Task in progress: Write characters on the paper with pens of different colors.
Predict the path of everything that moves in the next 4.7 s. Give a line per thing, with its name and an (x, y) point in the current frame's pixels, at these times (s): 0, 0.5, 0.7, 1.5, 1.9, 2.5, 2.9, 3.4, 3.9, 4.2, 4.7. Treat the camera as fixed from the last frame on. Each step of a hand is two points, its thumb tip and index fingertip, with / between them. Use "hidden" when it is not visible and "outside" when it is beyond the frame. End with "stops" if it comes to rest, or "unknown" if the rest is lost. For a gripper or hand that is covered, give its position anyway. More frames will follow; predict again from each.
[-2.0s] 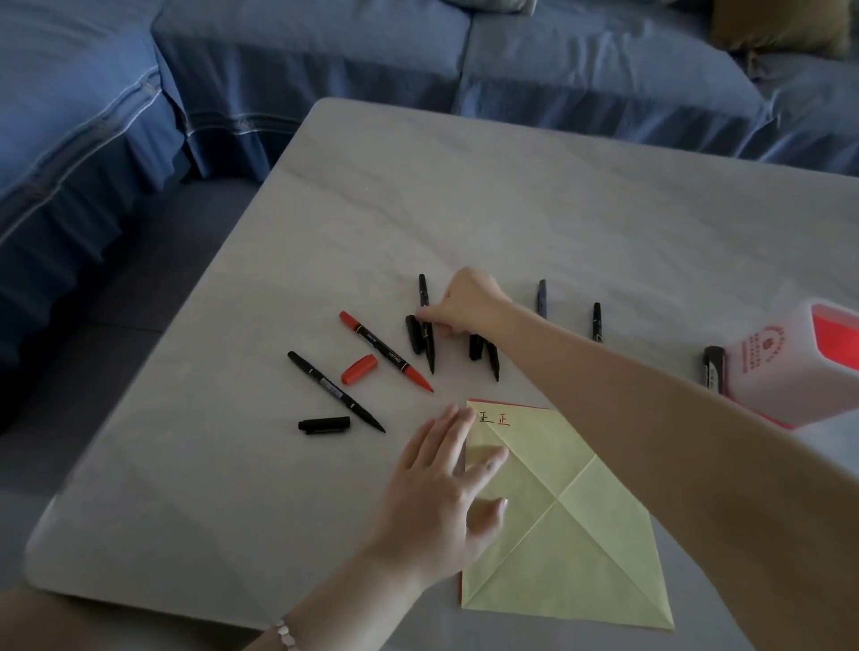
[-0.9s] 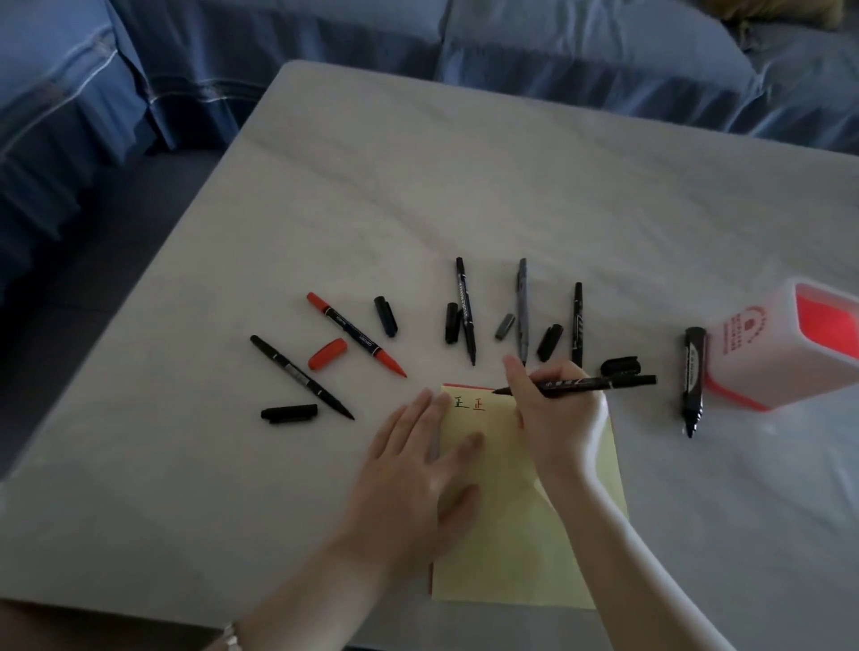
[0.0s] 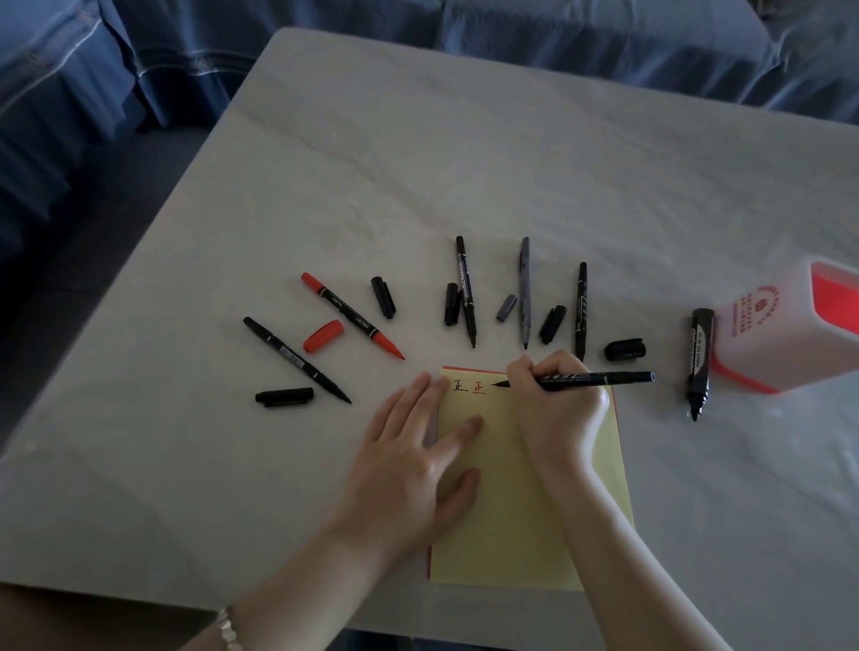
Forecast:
black twin-tip pen: (574, 380) (574, 381) (573, 380) (607, 372) (598, 226) (412, 293) stops
black twin-tip pen: (466, 291) (466, 291) (466, 291) (466, 291) (466, 291) (466, 291) (465, 290) (649, 325) (608, 390) (605, 393) (599, 394)
right hand: (521, 357)/(529, 388) (519, 362)/(529, 391) (518, 359)/(527, 390) (547, 334)/(553, 360) (553, 242)/(540, 260) (444, 277)/(461, 282) (470, 301)/(492, 301) (585, 328)/(596, 341) (528, 350)/(541, 378) (541, 362)/(553, 398) (541, 363)/(555, 399)

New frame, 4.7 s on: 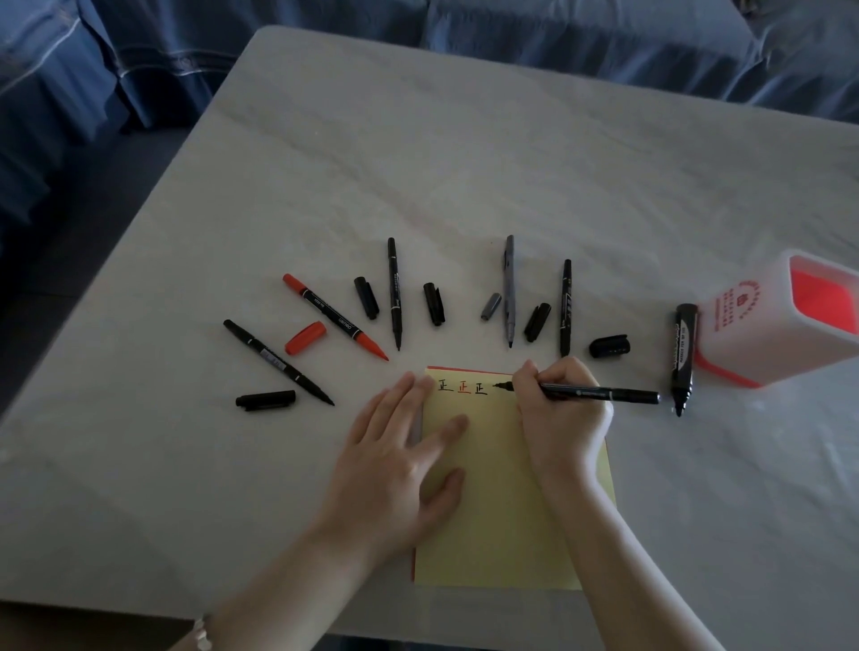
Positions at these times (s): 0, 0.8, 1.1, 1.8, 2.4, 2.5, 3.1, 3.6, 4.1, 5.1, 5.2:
black twin-tip pen: (577, 392) (583, 392) (578, 391) (618, 374) (478, 261) (460, 280) (447, 290) stops
gray pen: (509, 291) (509, 291) (509, 291) (509, 291) (509, 291) (509, 291) (512, 288) (633, 385) (605, 395) stops
left hand: (458, 465)/(457, 422) (459, 465)/(458, 422) (459, 465)/(458, 422) (459, 466)/(457, 422) (456, 468)/(455, 424) (456, 468)/(457, 426) (457, 470)/(459, 424) (463, 463)/(451, 437) (470, 454)/(476, 410) stops
right hand: (525, 362)/(539, 397) (530, 366)/(546, 400) (524, 366)/(540, 399) (559, 334)/(569, 363) (454, 275)/(473, 285) (439, 292)/(477, 295) (517, 295)/(532, 294) (568, 343)/(573, 347) (543, 364)/(563, 394) stops

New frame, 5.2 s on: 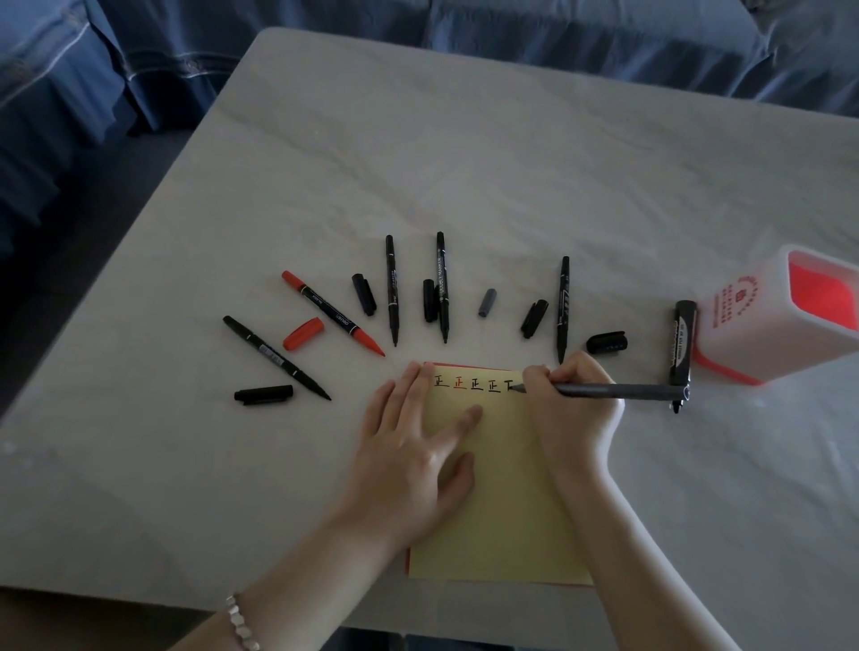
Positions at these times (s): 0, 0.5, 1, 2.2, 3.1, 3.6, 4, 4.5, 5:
gray pen: (599, 391) (596, 390) (608, 392) (500, 294) stops
black pen with white lettering: (564, 310) (564, 310) (564, 310) (563, 309) (626, 384) (606, 389) stops
right hand: (538, 366)/(553, 390) (532, 367)/(549, 394) (546, 372)/(560, 391) (576, 303)/(580, 311) (547, 352)/(565, 388) (544, 359)/(561, 391) (547, 360)/(563, 393) stops

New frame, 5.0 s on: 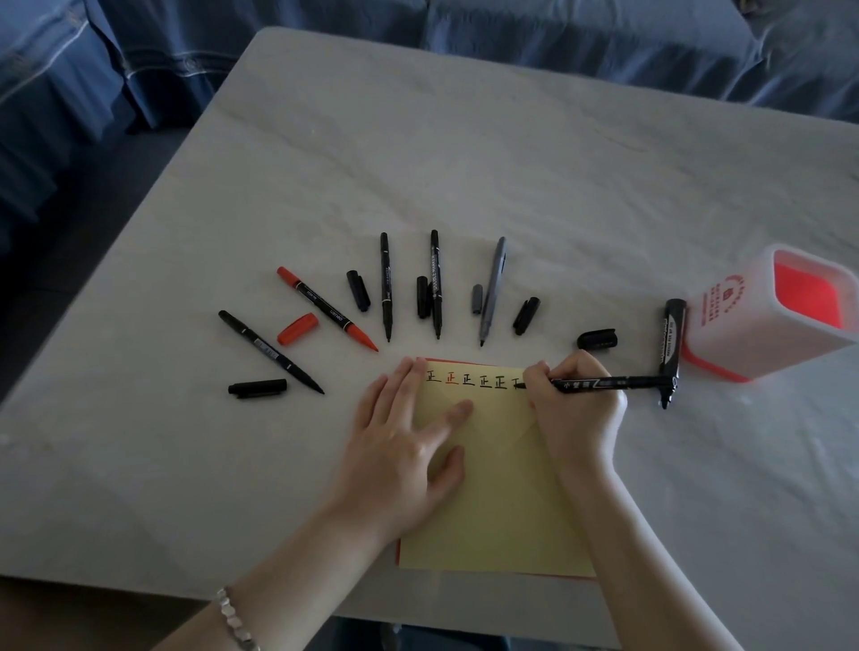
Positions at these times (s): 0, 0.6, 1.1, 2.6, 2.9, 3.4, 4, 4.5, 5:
black pen with white lettering: (592, 384) (616, 385) (662, 287) (545, 304) stops
thick black whiteboard marker: (671, 352) (671, 352) (671, 352) (735, 375) (607, 379) (613, 388) stops
left hand: (456, 445)/(462, 407) (456, 445)/(462, 407) (454, 445)/(461, 407) (487, 435)/(487, 396) (492, 448)/(493, 412) stops
right hand: (537, 363)/(554, 393) (554, 360)/(564, 380) (616, 278)/(602, 311) (668, 349)/(680, 359) (545, 347)/(553, 351) (562, 356)/(570, 384) (561, 355)/(567, 381) (566, 360)/(574, 387) (558, 364)/(568, 390)

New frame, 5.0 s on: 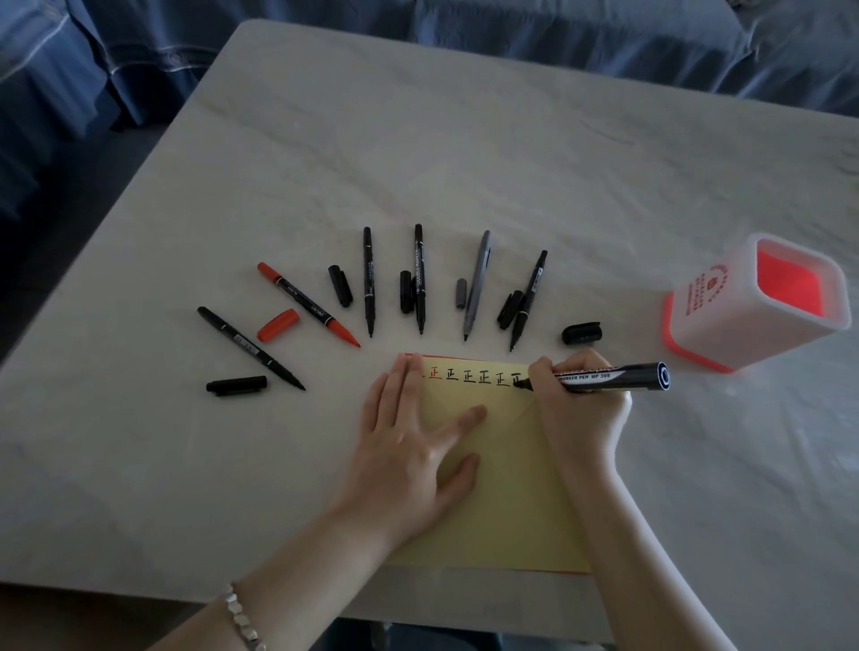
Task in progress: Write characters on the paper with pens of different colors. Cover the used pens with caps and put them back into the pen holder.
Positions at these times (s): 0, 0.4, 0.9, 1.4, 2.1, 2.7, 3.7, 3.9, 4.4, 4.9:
thick black whiteboard marker: (595, 380) (611, 379) (694, 352) (784, 367) (754, 387) (633, 433) (711, 417) (655, 409) (741, 355) (848, 272)
thick black marker cap: (581, 333) (581, 333) (581, 333) (595, 334) (518, 366) (480, 424) (569, 437) (566, 421) (664, 348) hidden
left hand: (474, 447)/(479, 406) (473, 447)/(479, 406) (469, 453)/(470, 415) (602, 337)/(594, 310) (579, 373)/(557, 366) (533, 441)/(540, 426) (633, 452)/(605, 484) (617, 442)/(571, 430) (759, 360)/(697, 364) (571, 352)/(563, 367)
right hand: (542, 357)/(551, 384) (562, 359)/(568, 381) (644, 323)/(631, 364) (740, 344)/(741, 394) (750, 351)/(710, 351) (615, 392)/(594, 428) (678, 387)/(669, 436) (627, 385)/(644, 427) (698, 388)/(707, 332) (841, 280)/(825, 265)

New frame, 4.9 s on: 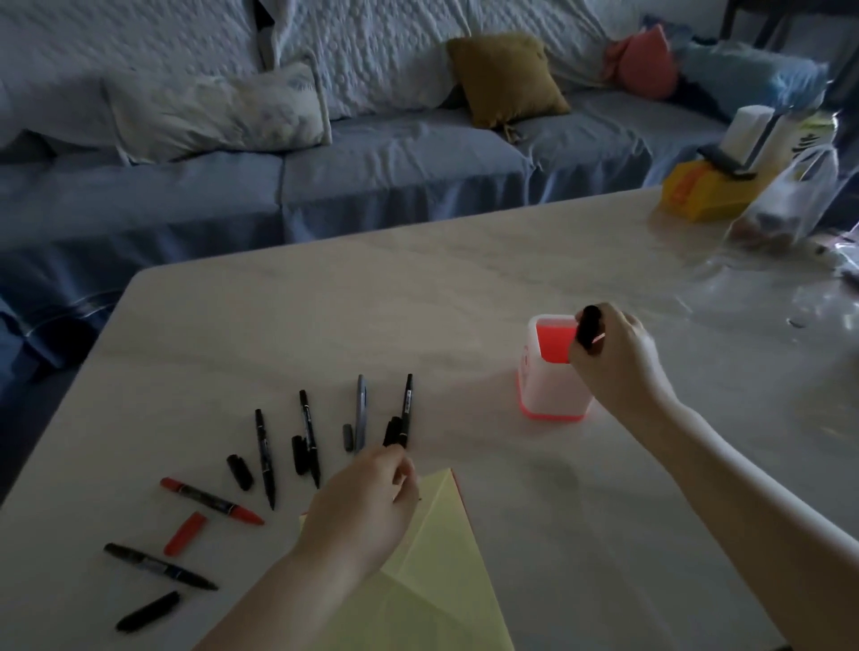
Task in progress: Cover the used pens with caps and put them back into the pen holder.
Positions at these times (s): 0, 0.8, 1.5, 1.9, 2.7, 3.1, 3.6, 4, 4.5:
black pen with white lettering: (407, 411) (407, 411) (449, 408) (463, 444) (435, 475) (475, 450) (600, 309) (564, 333) (567, 358)
thick black whiteboard marker: (589, 329) (556, 358) stops
black pen cap: (392, 431) (359, 423) (344, 500) (352, 504) (386, 518) (426, 478) hidden hidden hidden
left hand: (417, 465)/(417, 479) (363, 424)/(355, 422) (358, 490)/(357, 477) (377, 499)/(377, 482) (410, 505)/(399, 529) (445, 475)/(420, 497) (431, 457)/(433, 451) (385, 478)/(394, 486) (297, 491)/(305, 484)
right hand: (583, 337)/(574, 329) (449, 429)/(447, 417) (431, 415)/(419, 412) (449, 446)/(438, 448) (412, 500)/(407, 490) (445, 461)/(438, 468) (620, 312)/(596, 314) (555, 329)/(555, 338) (351, 436)/(364, 426)

